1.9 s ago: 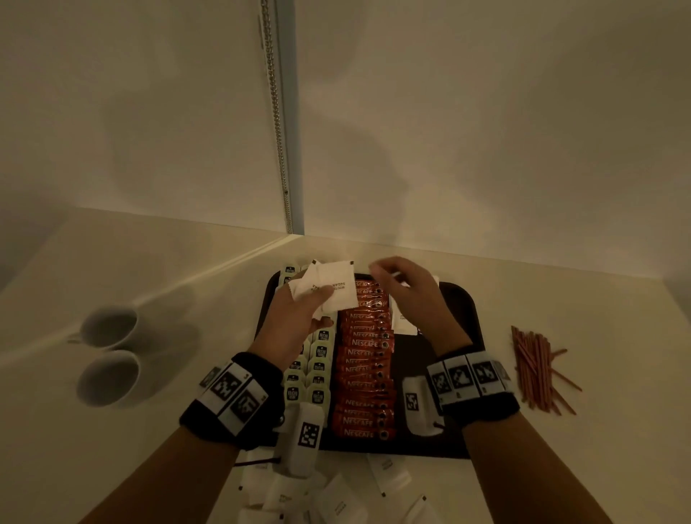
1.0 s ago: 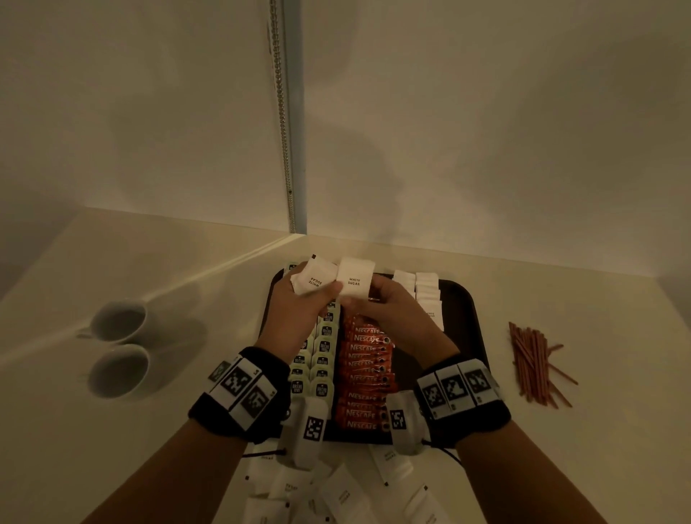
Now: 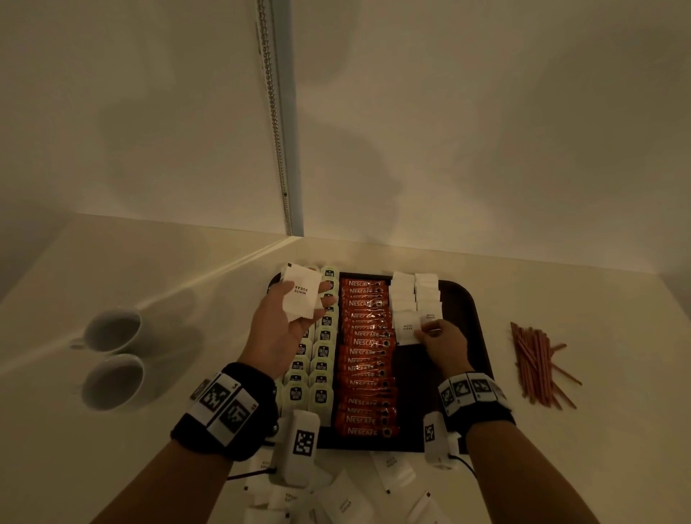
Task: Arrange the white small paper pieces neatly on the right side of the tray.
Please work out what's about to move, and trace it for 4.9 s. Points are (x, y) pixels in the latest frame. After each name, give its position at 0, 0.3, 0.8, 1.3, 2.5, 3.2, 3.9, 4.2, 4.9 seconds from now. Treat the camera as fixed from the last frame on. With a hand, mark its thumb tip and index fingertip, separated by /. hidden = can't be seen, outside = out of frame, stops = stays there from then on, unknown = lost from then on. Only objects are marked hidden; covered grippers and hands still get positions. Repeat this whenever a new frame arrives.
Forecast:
white sugar packet: hidden (312, 289) (339, 274) (363, 289) hidden hidden (432, 328) stops
white sugar packet: hidden hidden hidden hidden (340, 292) (373, 286) (410, 337) (406, 335) (405, 341)
left hand: (291, 280)/(313, 270) (301, 279)/(318, 274) (331, 288)/(324, 274) (330, 280)/(331, 277) (336, 289)/(338, 281) (337, 279)/(343, 272) (148, 453)/(166, 444) (103, 473)/(124, 467) outside
right hand: (416, 332)/(422, 329) (412, 320)/(420, 319) (353, 279)/(350, 279) (373, 299)/(372, 296) (376, 281)/(374, 281) (385, 292)/(378, 290) (419, 340)/(425, 337) (416, 335)/(426, 335) outside/(395, 480)

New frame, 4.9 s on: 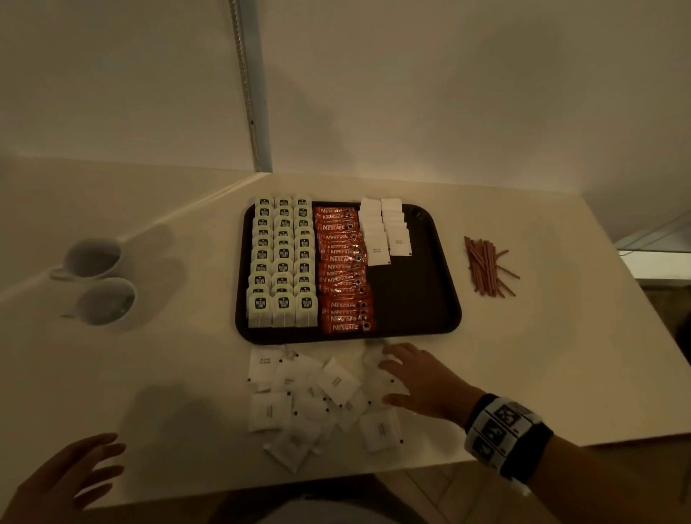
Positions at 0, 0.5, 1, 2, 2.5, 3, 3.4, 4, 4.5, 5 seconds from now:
bunch of white sugar packets: (381, 429) (393, 387) (393, 377) (338, 396) (341, 388) (339, 313) (303, 233) (331, 211) (331, 213) (316, 215)
white sugar packet: hidden hidden hidden hidden hidden hidden hidden (341, 207) (349, 204) (394, 211)
left hand: (89, 442)/(111, 435) (76, 461)/(99, 454) (74, 466)/(97, 456) (75, 483)/(95, 474) (73, 471)/(93, 461) (200, 325)/(206, 321) (298, 194)/(326, 204) (331, 192)/(348, 196) (341, 202)/(343, 187) (328, 200)/(333, 193)
right hand: (381, 399)/(376, 358) (393, 406)/(378, 366) (388, 397)/(395, 352) (342, 417)/(325, 378) (345, 412)/(334, 367) (326, 323)/(321, 279) (282, 231)/(279, 189) (359, 195)/(350, 187) (369, 208)/(361, 205) (400, 221)/(394, 214)

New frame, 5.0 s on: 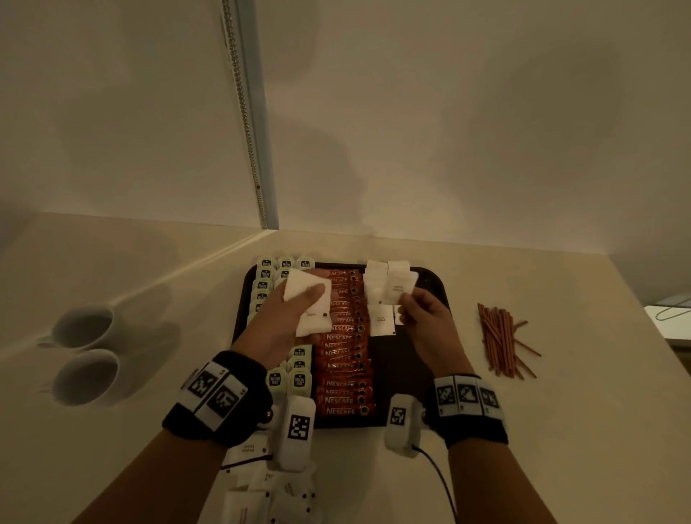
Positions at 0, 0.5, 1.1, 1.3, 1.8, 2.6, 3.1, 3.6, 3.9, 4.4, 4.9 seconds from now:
bunch of white sugar packets: (309, 301) (299, 308) (312, 302) (297, 295) (301, 298) (289, 299) (311, 299) (302, 277) (298, 277) (289, 282) (293, 287)
white sugar packet: (398, 286) (407, 318) hidden hidden hidden (407, 315) hidden hidden hidden hidden hidden
white sugar packet: hidden hidden (324, 292) (330, 276) (351, 282) (383, 328) hidden hidden hidden (382, 329) (382, 329)
white sugar packet: hidden hidden hidden hidden hidden hidden hidden (326, 284) (326, 288) (412, 316) (409, 326)
left hand: (323, 283)/(330, 274) (294, 280)/(318, 275) (314, 289)/(318, 285) (323, 288)/(316, 271) (318, 279)/(323, 270) (284, 285)/(300, 271) (322, 291)/(318, 285) (312, 283)/(305, 261) (303, 270)/(308, 261) (294, 277)/(295, 265) (288, 281)/(293, 269)
right hand: (404, 298)/(398, 291) (415, 320)/(418, 319) (348, 272)/(338, 270) (343, 276)/(336, 273) (363, 291)/(358, 289) (396, 332)/(401, 329) (321, 283)/(318, 282) (324, 299)/(332, 278) (340, 295)/(332, 287) (423, 325)/(423, 320) (423, 333)/(426, 331)

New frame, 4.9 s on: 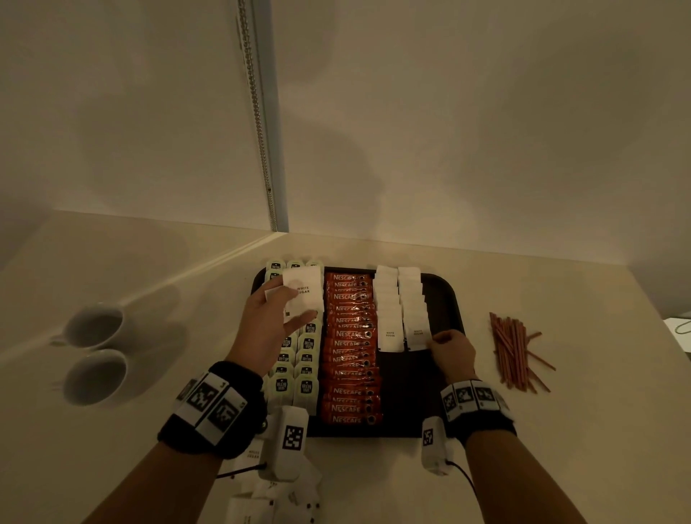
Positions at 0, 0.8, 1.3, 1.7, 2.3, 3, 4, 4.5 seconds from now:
bunch of white sugar packets: (301, 293) (290, 303) (297, 289) hidden hidden hidden hidden hidden
white sugar packet: hidden (363, 284) (395, 346) (389, 346) stops
white sugar packet: hidden hidden hidden (308, 287) (338, 284) (417, 306) (417, 344) (420, 344)
bunch of white sugar packets: hidden hidden hidden hidden hidden hidden (289, 523) outside
left hand: (296, 288)/(301, 275) (299, 290)/(299, 284) (306, 287)/(306, 276) (302, 285)/(308, 275) (328, 300)/(326, 290) (266, 341)/(278, 336) (94, 488)/(116, 476) outside
right hand: (432, 341)/(435, 340) (367, 293)/(363, 296) (404, 348)/(408, 343) (398, 349)/(408, 345) (344, 291)/(345, 283) (425, 315)/(423, 311) (404, 336)/(415, 330) outside/(277, 447)

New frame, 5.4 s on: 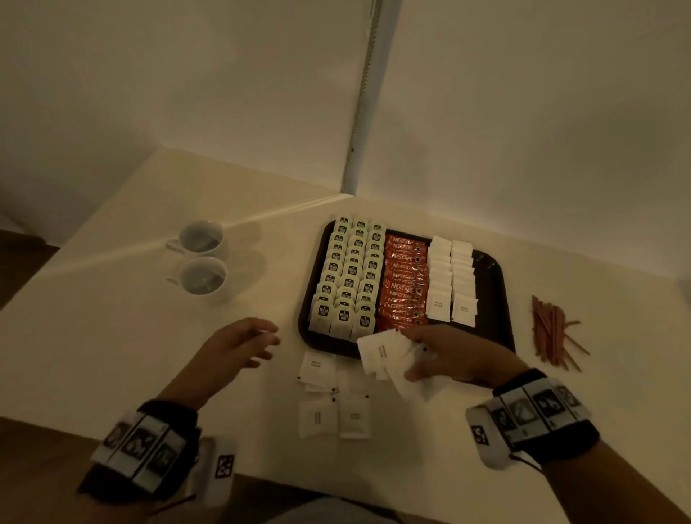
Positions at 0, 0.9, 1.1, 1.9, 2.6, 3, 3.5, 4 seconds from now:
bunch of white sugar packets: (394, 360) (395, 263) (385, 258) (376, 242) (375, 245) (376, 248) (376, 246) (368, 241)
white sugar packet: hidden hidden (416, 254) (412, 247) (440, 313) (438, 312) hidden hidden
left hand: (277, 333)/(278, 331) (398, 245)/(413, 247) (405, 250)/(408, 247) (393, 235)/(400, 230) (375, 231)/(396, 232) (380, 238)/(392, 235) (399, 249)/(399, 236) (395, 243)/(389, 232)
right hand: (405, 374)/(392, 351) (413, 249)/(415, 233) (431, 241)/(427, 239) (426, 257)/(424, 250) (450, 320)/(452, 316) (449, 317)/(455, 317) (407, 233)/(397, 236) (401, 258)/(403, 243)

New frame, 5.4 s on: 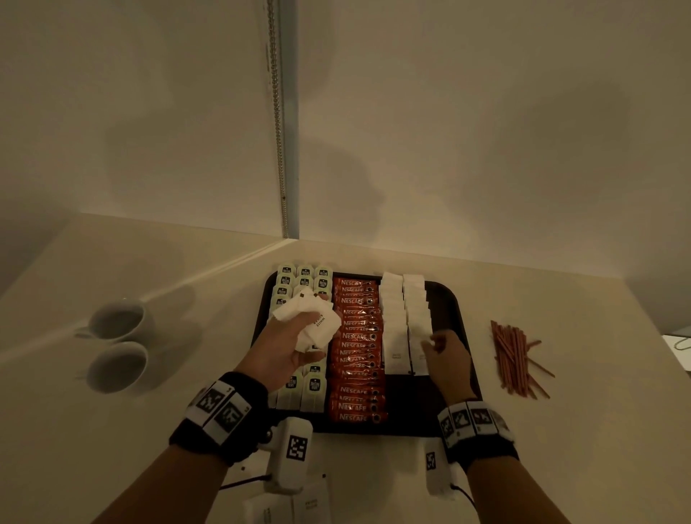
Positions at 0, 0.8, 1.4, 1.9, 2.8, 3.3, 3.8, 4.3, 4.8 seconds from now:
bunch of white sugar packets: (308, 321) (294, 302) (298, 305) (302, 313) (297, 310) (296, 310) (297, 300) (304, 299) (296, 310)
white sugar packet: hidden (336, 309) (339, 308) (396, 328) (397, 368) stops
white sugar packet: hidden hidden hidden hidden (310, 313) (343, 291) (329, 313) (337, 308) (426, 354)
left hand: (317, 311)/(323, 296) (319, 308)/(310, 290) (327, 315)/(321, 293) (295, 302)/(313, 292) (301, 302)/(305, 292) (315, 300)/(313, 284) (313, 296)/(311, 283) (325, 304)/(315, 284) (289, 293)/(309, 282)
right hand: (423, 342)/(429, 338) (341, 325)/(339, 314) (347, 315)/(348, 307) (409, 332)/(405, 322) (394, 343)/(399, 342) (352, 300)/(348, 290) (346, 319)/(345, 315) (348, 316)/(346, 315) (436, 361)/(435, 355)

